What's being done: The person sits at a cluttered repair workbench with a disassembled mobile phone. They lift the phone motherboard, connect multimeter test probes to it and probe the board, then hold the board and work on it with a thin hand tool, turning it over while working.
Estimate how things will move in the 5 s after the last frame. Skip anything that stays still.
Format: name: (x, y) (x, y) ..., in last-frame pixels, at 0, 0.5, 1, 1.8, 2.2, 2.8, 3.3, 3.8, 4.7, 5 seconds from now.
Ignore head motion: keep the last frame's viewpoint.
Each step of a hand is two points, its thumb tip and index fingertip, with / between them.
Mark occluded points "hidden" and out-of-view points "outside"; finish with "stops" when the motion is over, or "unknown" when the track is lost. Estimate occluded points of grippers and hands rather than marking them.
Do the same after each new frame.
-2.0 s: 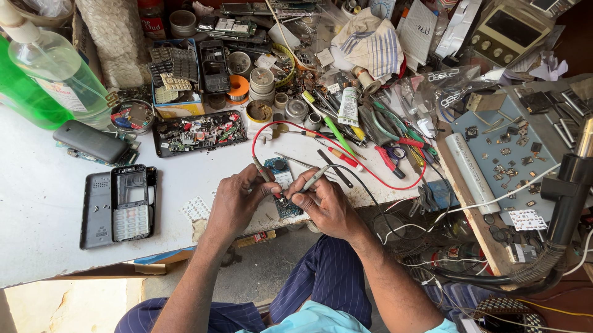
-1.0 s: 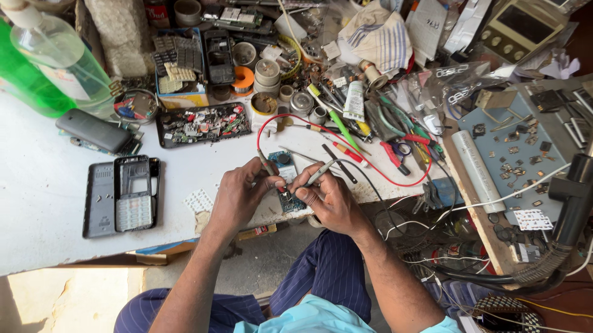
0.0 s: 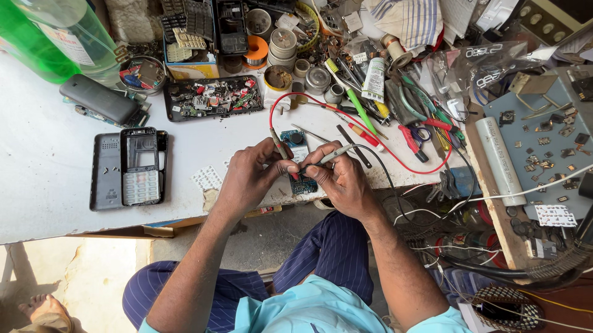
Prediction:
test probe with black lead: (332, 156) (332, 156) (331, 155) (332, 155) (332, 155) (332, 153) (318, 154) (327, 151) (352, 167) (353, 168)
right hand: (310, 169)/(314, 162) (310, 170)/(313, 162) (309, 168)/(313, 162) (310, 168)/(313, 163) (310, 167)/(314, 162) (309, 168)/(312, 163) (301, 165)/(305, 160) (307, 164)/(311, 159) (333, 175)/(337, 165) (331, 178)/(337, 169)

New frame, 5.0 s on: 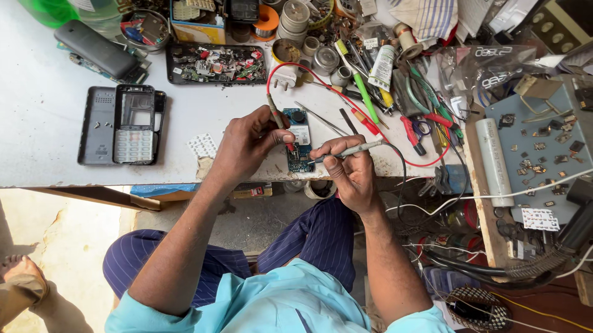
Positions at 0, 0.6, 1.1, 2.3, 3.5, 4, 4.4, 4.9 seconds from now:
test probe with red lead: (279, 121) (265, 113) (270, 116) (257, 103) (311, 266) (324, 247) (317, 216) (356, 237)
test probe with black lead: (350, 152) (348, 147) (348, 146) (354, 143) (334, 279) (338, 255) (331, 220) (347, 235)
left hand: (292, 134)/(283, 129) (279, 123)/(276, 114) (284, 127)/(278, 119) (267, 112)/(273, 97) (291, 271)/(303, 265) (297, 230)/(300, 208) (295, 199)/(290, 169) (295, 217)/(293, 197)
right hand: (327, 160)/(334, 152) (330, 153)/(334, 145) (327, 154)/(331, 145) (338, 148)/(338, 141) (309, 276)/(304, 270) (324, 231)/(315, 230) (316, 197)/(307, 206) (349, 234)/(349, 234)

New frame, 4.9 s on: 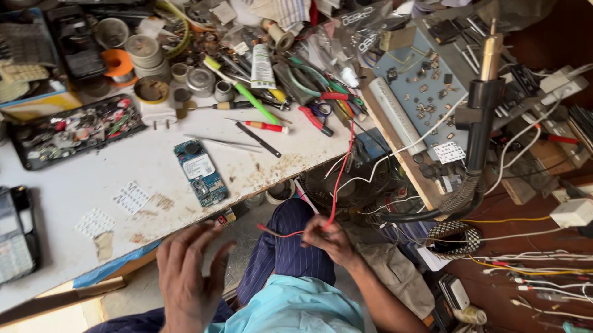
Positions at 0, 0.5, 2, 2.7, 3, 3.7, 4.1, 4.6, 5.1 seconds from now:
blue phone motherboard: (201, 173) (201, 173) (201, 173) (201, 173) (201, 173) (201, 173) (197, 166) (152, 151) (143, 147)
test probe with red lead: (310, 231) (369, 237) hidden hidden hidden hidden hidden hidden hidden
test probe with black lead: (301, 233) (376, 247) (282, 195) hidden hidden hidden hidden hidden hidden
left hand: (230, 246)/(216, 229) (292, 267)/(291, 247) (285, 285)/(285, 272) (278, 288)/(278, 275) (279, 287)/(279, 272) (228, 278)/(221, 257) (174, 226)/(153, 199) (151, 167)/(140, 146) (126, 162)/(129, 142)
right hand: (302, 232)/(303, 231) (361, 238)/(365, 226) (301, 232)/(292, 219) (314, 198)/(311, 195) (317, 203)/(331, 184) (192, 206)/(212, 146) (209, 188)/(225, 138) (182, 174)/(184, 136) (173, 174)/(176, 137)

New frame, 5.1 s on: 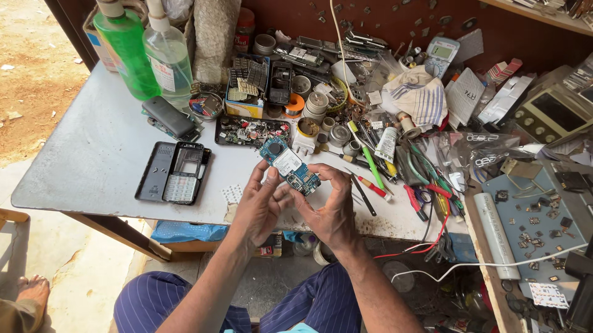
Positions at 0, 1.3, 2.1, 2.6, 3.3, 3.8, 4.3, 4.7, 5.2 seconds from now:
left hand: (271, 171)/(275, 159) (268, 162)/(275, 159) (270, 164)/(272, 153) (269, 166)/(244, 143) (271, 166)/(273, 155) (271, 165)/(274, 154) (280, 171)/(269, 154) (278, 169)/(267, 151) (276, 169)/(265, 150)
right hand: (294, 194)/(321, 170) (296, 199)/(314, 171) (299, 195)/(315, 169) (299, 195)/(315, 170) (301, 193)/(316, 171) (299, 194)/(315, 168) (333, 186)/(347, 167) (344, 191)/(347, 180) (320, 193)/(323, 185)

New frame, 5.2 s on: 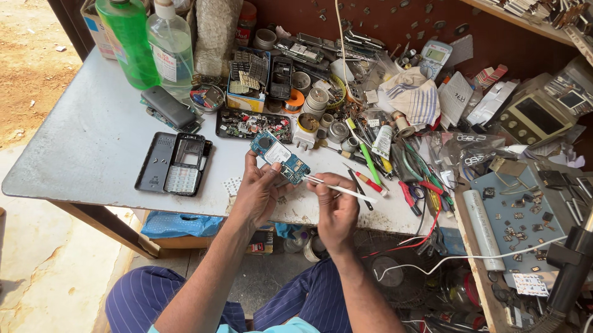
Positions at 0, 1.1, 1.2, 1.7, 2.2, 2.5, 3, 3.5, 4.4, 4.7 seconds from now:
silver metal tweezers: (340, 189) (327, 191) stops
left hand: (277, 163)/(266, 145) (290, 183)/(258, 144) (291, 183)/(259, 143) (291, 181)/(257, 144) (291, 182)/(254, 137) stops
right hand: (321, 187)/(324, 179) (303, 191)/(307, 184) (303, 191)/(308, 184) (302, 192)/(308, 185) (302, 190)/(307, 185) (305, 192)/(313, 184) stops

